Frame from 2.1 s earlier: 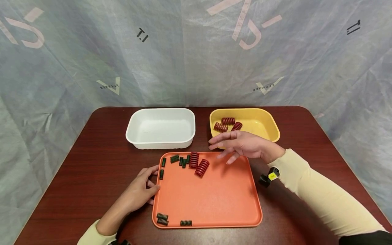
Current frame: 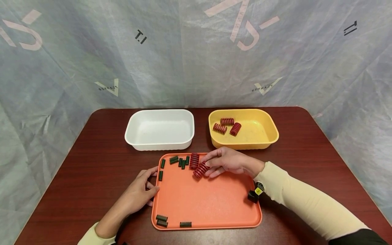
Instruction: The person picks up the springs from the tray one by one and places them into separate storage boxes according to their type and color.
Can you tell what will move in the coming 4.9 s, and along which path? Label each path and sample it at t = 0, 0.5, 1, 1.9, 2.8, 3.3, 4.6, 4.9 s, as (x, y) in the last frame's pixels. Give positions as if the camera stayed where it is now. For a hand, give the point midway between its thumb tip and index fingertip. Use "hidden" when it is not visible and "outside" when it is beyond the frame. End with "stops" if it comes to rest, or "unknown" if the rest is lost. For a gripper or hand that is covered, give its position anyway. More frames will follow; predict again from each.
large red coil spring: (201, 170) (204, 167) (210, 156) (223, 129) (223, 123) (224, 122) (224, 130) (224, 130)
right hand: (204, 164) (206, 162) (214, 151) (226, 124) (227, 118) (229, 117) (234, 113) (232, 114)

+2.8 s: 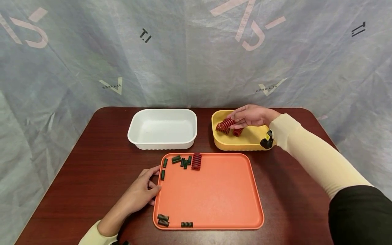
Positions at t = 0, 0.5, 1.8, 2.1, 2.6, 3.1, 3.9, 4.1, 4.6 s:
right hand: (231, 118) (232, 118) (238, 114) (235, 114) (230, 122) (220, 132) (208, 149) (205, 151) (199, 155)

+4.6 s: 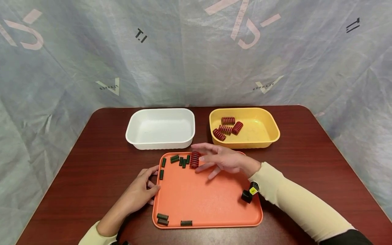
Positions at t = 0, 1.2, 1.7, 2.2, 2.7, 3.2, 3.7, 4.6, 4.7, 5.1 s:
large red coil spring: (195, 160) (196, 161) (197, 160) (199, 159) (205, 151) (215, 138) (221, 128) (232, 118) stops
right hand: (197, 154) (194, 162) (197, 157) (198, 153) (205, 144) (214, 131) (219, 122) (233, 113) (234, 114) (236, 115)

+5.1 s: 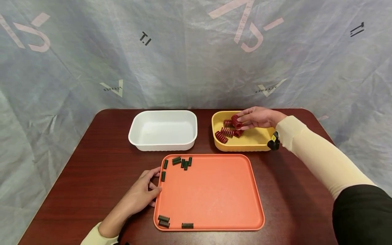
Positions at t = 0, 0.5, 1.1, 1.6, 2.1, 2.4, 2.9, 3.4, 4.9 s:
large red coil spring: (236, 122) (237, 124) (242, 133) stops
right hand: (239, 118) (239, 120) (241, 120) (241, 119) (239, 121) (239, 126) (243, 140) (249, 153) (254, 172)

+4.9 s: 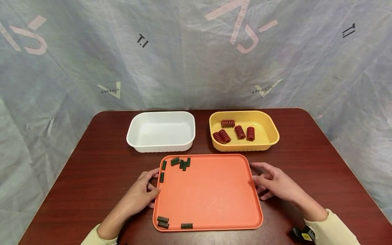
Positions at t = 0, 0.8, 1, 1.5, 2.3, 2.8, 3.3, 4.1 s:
left hand: (161, 179) (161, 179) (161, 179) (161, 179) (159, 174) (164, 163) (175, 162) (184, 161)

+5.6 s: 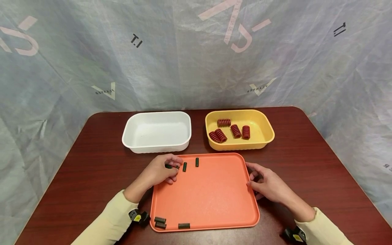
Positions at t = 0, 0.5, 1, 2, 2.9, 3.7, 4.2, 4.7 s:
small dark green spring: (184, 167) (182, 166) (179, 160) (165, 133) (163, 122) (161, 122) (159, 124) (158, 125)
left hand: (181, 167) (182, 164) (180, 156) (167, 130) (165, 119) (162, 119) (161, 122) (160, 124)

